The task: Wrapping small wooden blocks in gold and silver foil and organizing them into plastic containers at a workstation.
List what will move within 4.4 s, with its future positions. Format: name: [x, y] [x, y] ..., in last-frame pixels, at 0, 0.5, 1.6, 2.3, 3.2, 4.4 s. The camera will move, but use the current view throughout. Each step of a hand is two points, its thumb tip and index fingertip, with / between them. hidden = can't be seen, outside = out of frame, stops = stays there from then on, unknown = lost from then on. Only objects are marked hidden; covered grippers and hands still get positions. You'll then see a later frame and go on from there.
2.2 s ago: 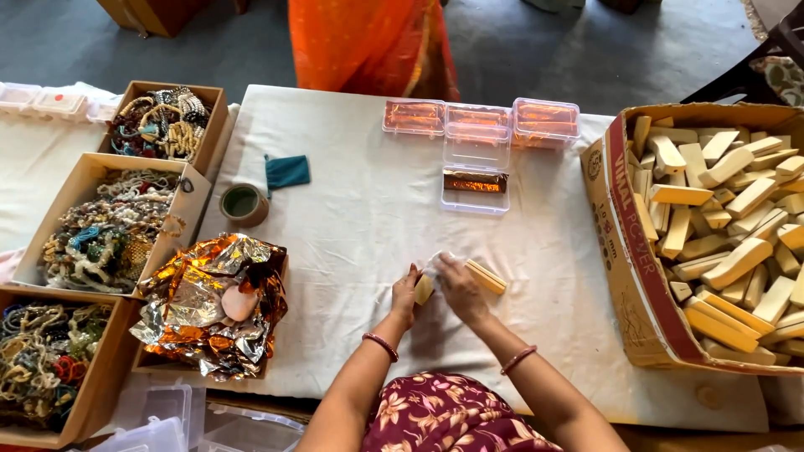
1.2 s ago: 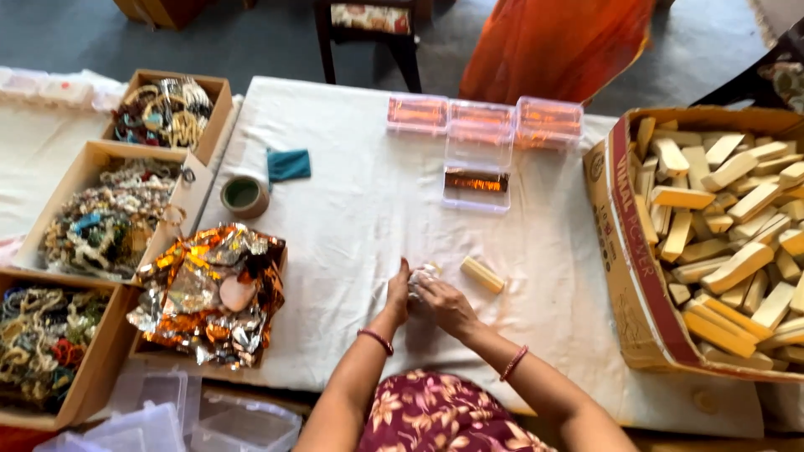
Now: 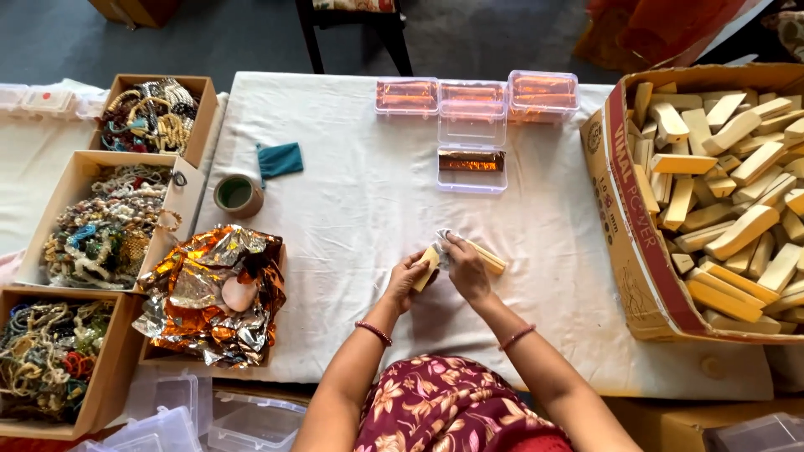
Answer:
small pale wooden block: [426, 267] [421, 277] hidden [428, 260] [442, 267] [442, 267]
small white cloth: [443, 247] [424, 264] [431, 263] [449, 250] [430, 286] [430, 284]
left hand: [426, 258]/[430, 252] [419, 257]/[431, 267] [429, 262]/[436, 259] [423, 262]/[433, 252] [414, 256]/[440, 260] [418, 259]/[436, 267]
right hand: [439, 259]/[439, 242] [429, 271]/[416, 262] [432, 274]/[423, 254] [457, 260]/[455, 236] [435, 288]/[428, 274] [443, 275]/[442, 262]

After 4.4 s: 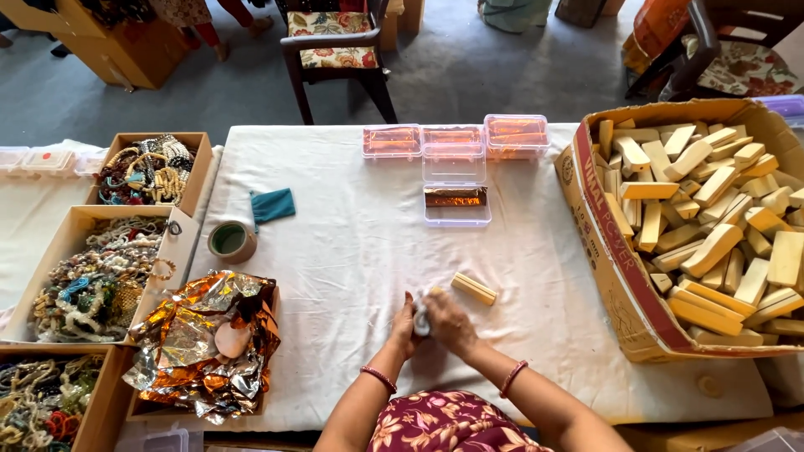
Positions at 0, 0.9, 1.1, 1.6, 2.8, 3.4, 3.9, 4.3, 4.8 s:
small pale wooden block: [431, 299] [416, 311] stops
small pale wooden block: [474, 289] [459, 302] [457, 304] hidden hidden [449, 316] [449, 321] [450, 325] [457, 314]
small white cloth: [421, 316] [463, 291] [473, 292] [451, 291] [450, 292] [476, 285] [443, 307] [476, 294] [440, 325]
left hand: [408, 293]/[427, 299] [465, 309]/[463, 300] [452, 293]/[449, 289] [431, 286]/[460, 299] [447, 289]/[459, 293] [448, 299]/[457, 294] [439, 295]/[454, 294] [448, 308]/[456, 315] [422, 297]/[447, 307]
right hand: [433, 307]/[431, 293] [461, 302]/[470, 284] [460, 300]/[464, 299] [442, 304]/[457, 284] [439, 286]/[449, 281] [466, 273]/[473, 277] [439, 302]/[446, 286] [472, 281]/[489, 276] [438, 331]/[443, 318]

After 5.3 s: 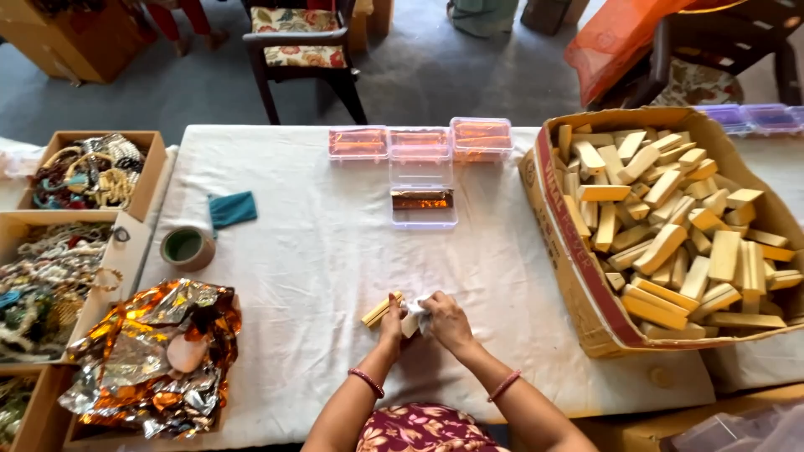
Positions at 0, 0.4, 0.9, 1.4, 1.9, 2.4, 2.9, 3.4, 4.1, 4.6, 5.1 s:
small pale wooden block: [411, 323] [417, 321] [418, 324] [418, 327] [423, 315] [427, 303] [416, 317] hidden hidden [430, 302] [424, 296]
small white cloth: [418, 311] [424, 301] [422, 304] [424, 308] [415, 316] [414, 316] [428, 289] [418, 300] [433, 291] [457, 275] [414, 315]
left hand: [390, 294]/[414, 310] [395, 290]/[424, 309] [394, 295]/[419, 304] [405, 303]/[421, 308] [401, 297]/[419, 307] [405, 294]/[420, 300] [410, 303]/[416, 308] [402, 284]/[421, 298] [413, 293]/[422, 295] [429, 302]/[425, 293] [401, 284]/[413, 289]
right hand: [428, 315]/[421, 302] [427, 312]/[427, 304] [416, 329]/[413, 307] [436, 327]/[426, 307] [426, 314]/[417, 312] [423, 327]/[416, 323] [437, 305]/[432, 290] [426, 312]/[418, 299] [435, 302]/[426, 291] [463, 289]/[454, 273] [420, 331]/[412, 323]

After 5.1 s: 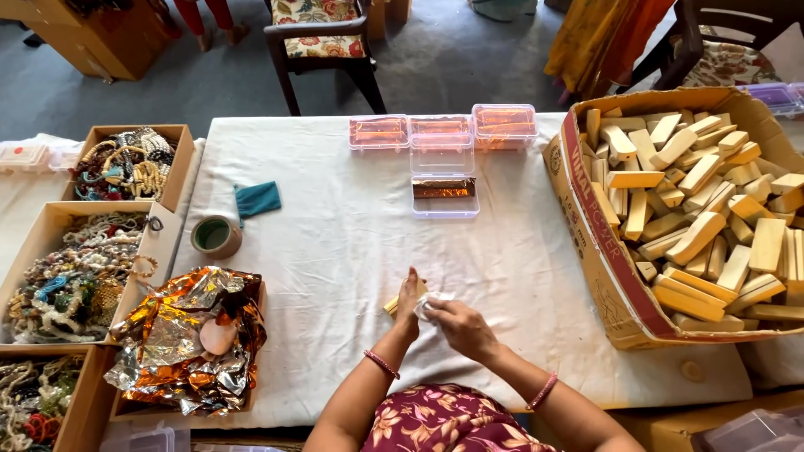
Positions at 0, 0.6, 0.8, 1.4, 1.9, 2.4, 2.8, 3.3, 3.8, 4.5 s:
small pale wooden block: [393, 303] [393, 303] [393, 303] [403, 289] [413, 313] [419, 298] [413, 297] [404, 307] [415, 283] [435, 307]
small pale wooden block: [438, 285] [431, 278] [428, 289] [443, 284] [462, 277] stops
small white cloth: [428, 304] [423, 292] [446, 273] [432, 297] [420, 291] [411, 305] [406, 306] [414, 282] [410, 289] [447, 267]
left hand: [414, 273]/[426, 279] [423, 274]/[433, 273] [422, 277]/[432, 275] [412, 303]/[411, 276] [410, 288]/[423, 291] [412, 287]/[425, 289] [388, 275]/[420, 289] [383, 275]/[418, 292] [395, 268]/[420, 278] [433, 283]/[436, 269]
right hand: [434, 320]/[426, 311] [426, 307]/[423, 294] [443, 287]/[442, 266] [445, 311]/[432, 301] [433, 304]/[418, 288] [418, 314]/[412, 304] [415, 321]/[404, 316] [424, 294]/[418, 280] [413, 301]/[411, 281] [449, 287]/[446, 274]

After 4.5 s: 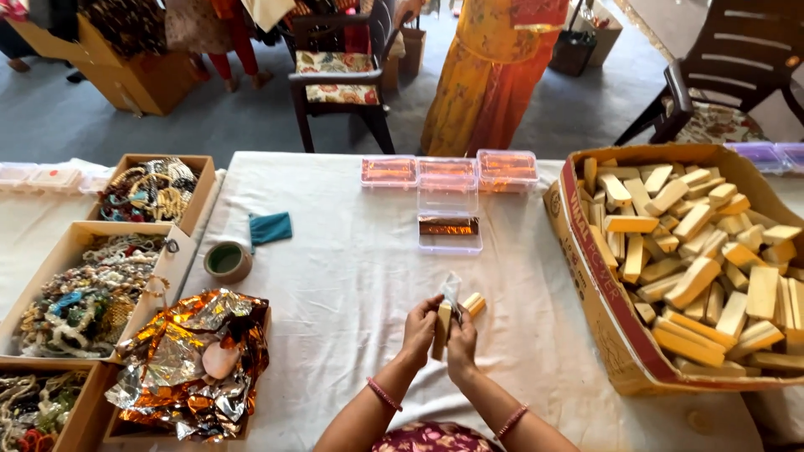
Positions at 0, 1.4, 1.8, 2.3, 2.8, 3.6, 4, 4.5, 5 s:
small pale wooden block: [441, 329] [434, 316] [438, 323] [443, 313] [439, 331] [431, 311] [427, 301] [415, 323] [419, 310]
small white cloth: [452, 295] [456, 300] [465, 301] [465, 292] [470, 309] [429, 328] [419, 336] [462, 297] [428, 310]
left hand: [438, 310]/[441, 296] [429, 300]/[435, 298] [435, 305]/[443, 304] [432, 301]/[444, 301] [438, 312]/[446, 311] [430, 306]/[445, 303] [420, 302]/[435, 295] [425, 315]/[415, 304] [406, 291]/[432, 292]
right hand: [454, 315]/[451, 303] [461, 298]/[464, 292] [458, 291]/[450, 290] [459, 284]/[459, 281] [465, 293]/[464, 299] [415, 328]/[418, 308] [414, 328]/[421, 311] [447, 307]/[458, 285] [415, 330]/[418, 312]

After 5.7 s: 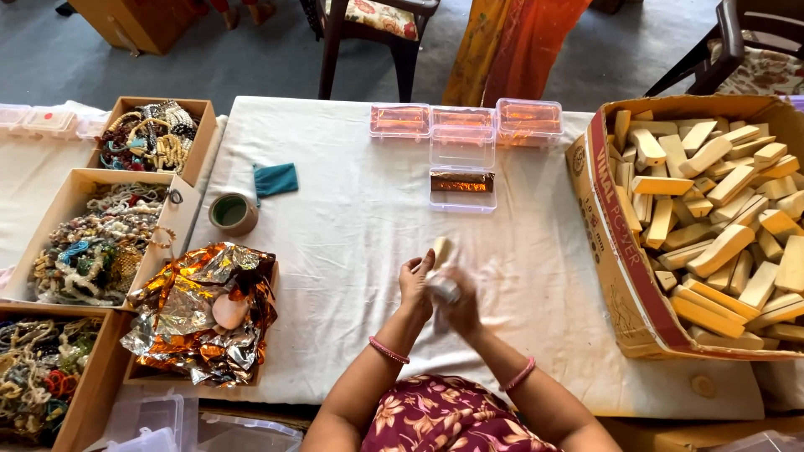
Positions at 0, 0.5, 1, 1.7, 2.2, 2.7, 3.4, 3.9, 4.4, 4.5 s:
small pale wooden block: [438, 255] [430, 257] [421, 258] [433, 254] [415, 259] [418, 269] [424, 284] [436, 278] [423, 294] [419, 301]
small white cloth: [442, 289] [444, 252] [484, 260] [439, 251] [409, 284] [418, 265] [425, 255] [427, 277] [436, 268] [428, 280]
left hand: [430, 252]/[423, 256] [438, 261]/[456, 251] [432, 279]/[430, 253] [434, 252]/[447, 245] [405, 248]/[406, 237] [417, 261]/[438, 254] [409, 252]/[428, 251] [404, 261]/[437, 268] [396, 269]/[432, 277] [396, 269]/[432, 277]
right hand: [429, 284]/[434, 276] [434, 268]/[447, 245] [476, 254]/[486, 249] [431, 277]/[443, 250] [414, 307]/[407, 291] [415, 296]/[410, 277] [429, 281]/[425, 260] [429, 301]/[426, 278] [446, 288]/[435, 272] [441, 295]/[427, 282]

